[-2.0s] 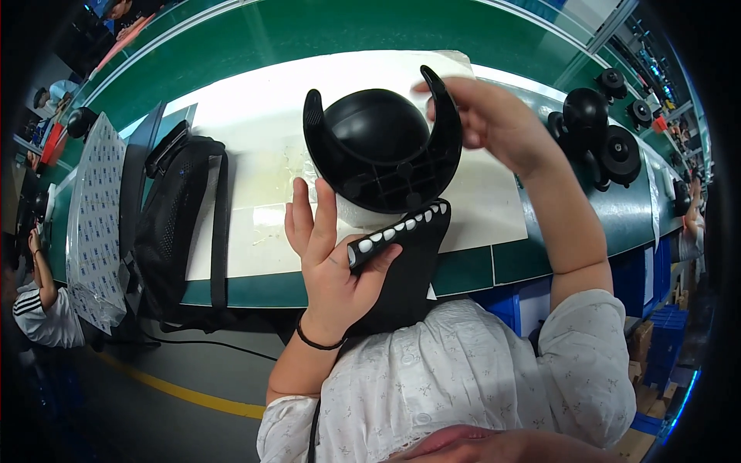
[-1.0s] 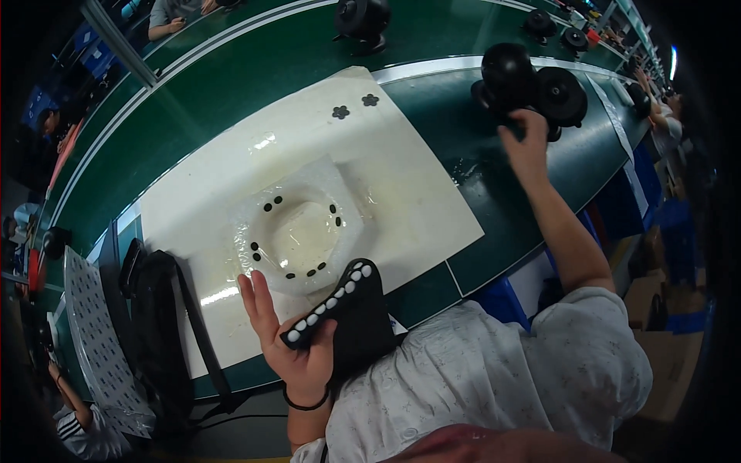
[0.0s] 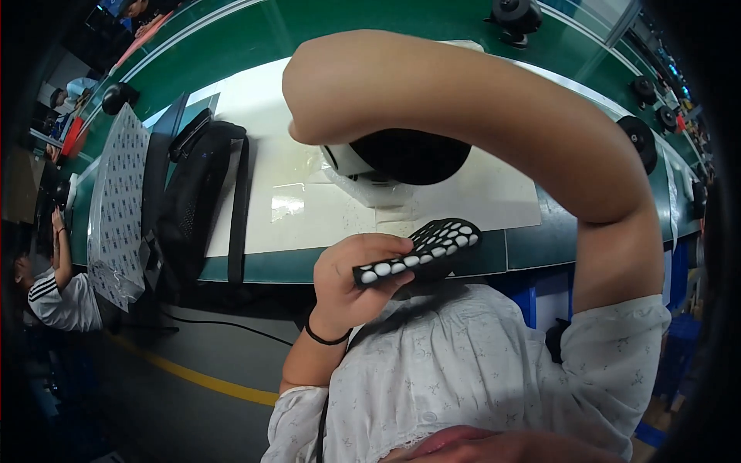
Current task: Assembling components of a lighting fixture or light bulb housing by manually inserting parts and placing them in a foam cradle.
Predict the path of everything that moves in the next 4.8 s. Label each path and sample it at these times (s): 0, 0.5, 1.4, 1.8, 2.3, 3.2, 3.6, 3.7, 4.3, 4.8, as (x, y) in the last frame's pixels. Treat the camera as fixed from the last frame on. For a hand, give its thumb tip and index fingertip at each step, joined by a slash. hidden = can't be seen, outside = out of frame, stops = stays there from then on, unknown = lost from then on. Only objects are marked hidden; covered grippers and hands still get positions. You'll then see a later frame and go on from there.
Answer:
black dome lamp with crescent base: (399, 153) (385, 124) stops
black sheet of adhesive rubber pads: (423, 255) (415, 243) (423, 239) (419, 242) (412, 244) (417, 242) (421, 238) (425, 234) (421, 234) (421, 227)
left hand: (410, 274)/(399, 258) (400, 247)/(387, 225) (405, 242)/(386, 223) (406, 242)/(390, 228) (406, 241)/(394, 226) (405, 214)/(406, 198) (402, 205)/(400, 190) (403, 206)/(402, 188) (402, 206)/(400, 190) (407, 203)/(396, 193)
right hand: (315, 132)/(343, 109) (459, 242)/(459, 185) (474, 208)/(471, 198) (453, 214)/(458, 199) (437, 260)/(433, 269) (454, 186)/(425, 185) (462, 161)/(473, 109) (458, 164)/(446, 133) (444, 167)/(451, 98) (474, 144)/(472, 102)

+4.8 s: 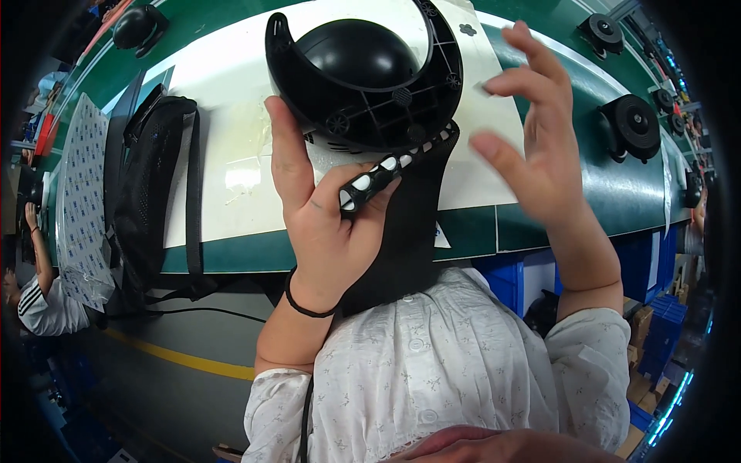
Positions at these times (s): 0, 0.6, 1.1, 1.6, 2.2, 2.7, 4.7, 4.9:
left hand: (390, 175)/(376, 164) (400, 175)/(377, 167) (398, 176)/(376, 168) (399, 172)/(377, 165) (395, 188)/(372, 175) (400, 196)/(374, 182) (409, 195)/(381, 191) (410, 194)/(382, 188)
right hand: (477, 109)/(479, 57) (477, 102)/(483, 92) (474, 77)/(476, 68) (477, 108)/(466, 74) (468, 168)/(478, 116) (468, 189)/(478, 181) (340, 47)/outside (323, 25)/outside

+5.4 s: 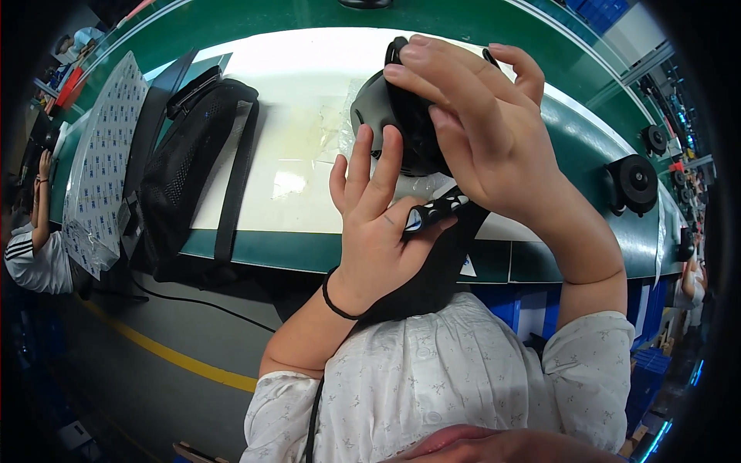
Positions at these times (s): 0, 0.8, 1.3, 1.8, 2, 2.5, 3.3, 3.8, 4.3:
black dome lamp with crescent base: (408, 122) (408, 122) (408, 122) (421, 120) (479, 53) (559, 48) (581, 69) stops
black dome lamp with crescent base: (365, 2) (365, 2) (365, 2) (365, 2) (365, 2) (365, 2) outside outside (539, 30)
right hand: (456, 101)/(412, 57) (509, 65)/(496, 62) (501, 83)/(496, 71) (490, 58)/(464, 62) (546, 26)/(528, 25) (518, 46)/(517, 43) outside/(500, 3) (448, 27)/(457, 21) (593, 207)/(597, 200)

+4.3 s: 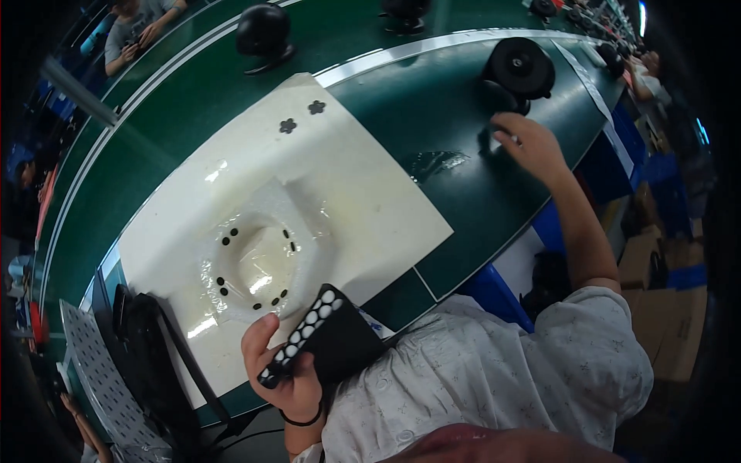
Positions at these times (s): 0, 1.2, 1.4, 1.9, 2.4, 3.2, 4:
black sheet of adhesive rubber pads: (326, 339) (320, 354) (324, 349) (336, 355) (333, 375) (328, 346) (329, 341)
left hand: (311, 351)/(289, 343) (304, 363)/(287, 349) (308, 353)/(285, 335) (321, 341)/(307, 337) (322, 348)/(310, 330) (311, 342)/(294, 338) (292, 314)/(284, 314)
right hand: (495, 137)/(495, 124) (264, 210)/(250, 181) (356, 328)/(319, 284) (335, 337)/(308, 324) (332, 357)/(295, 356) (286, 316)/(189, 308) (298, 288)/(213, 280)

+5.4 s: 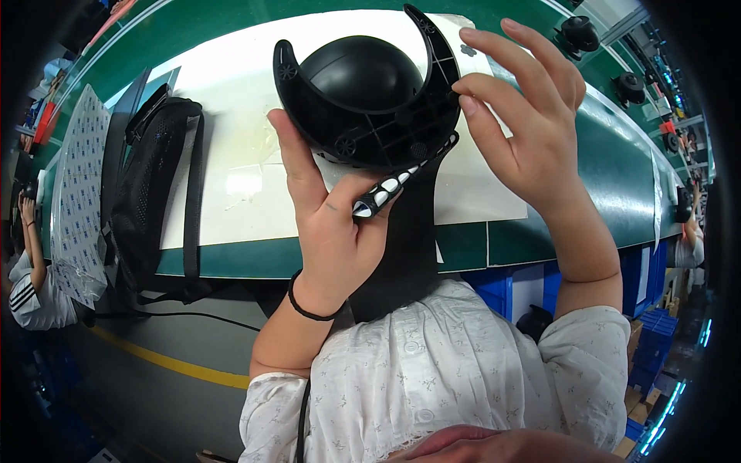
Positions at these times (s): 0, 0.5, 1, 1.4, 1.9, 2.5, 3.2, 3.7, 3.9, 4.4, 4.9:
black sheet of adhesive rubber pads: (408, 222) (396, 223) (398, 250) (394, 252) (393, 257) (365, 262) (382, 256) (400, 231) (403, 230) (396, 231) (396, 231)
left hand: (389, 184)/(379, 180) (385, 187)/(372, 183) (386, 248)/(362, 223) (390, 240)/(368, 219) (391, 231)/(368, 216) (378, 227)/(364, 212) (390, 215)/(363, 210) (396, 215)/(373, 211) (396, 215)/(372, 211) (390, 212)/(369, 209) (384, 211)/(364, 208)
right hand: (481, 105)/(472, 93) (468, 142)/(454, 96) (447, 223)/(441, 190) (458, 225)/(457, 215) (445, 237)/(453, 249) (405, 250)/(403, 309) (378, 190)/(296, 178) (320, 76)/outside (323, 67)/outside (453, 22)/(444, 15) (454, 44)/(439, 30)

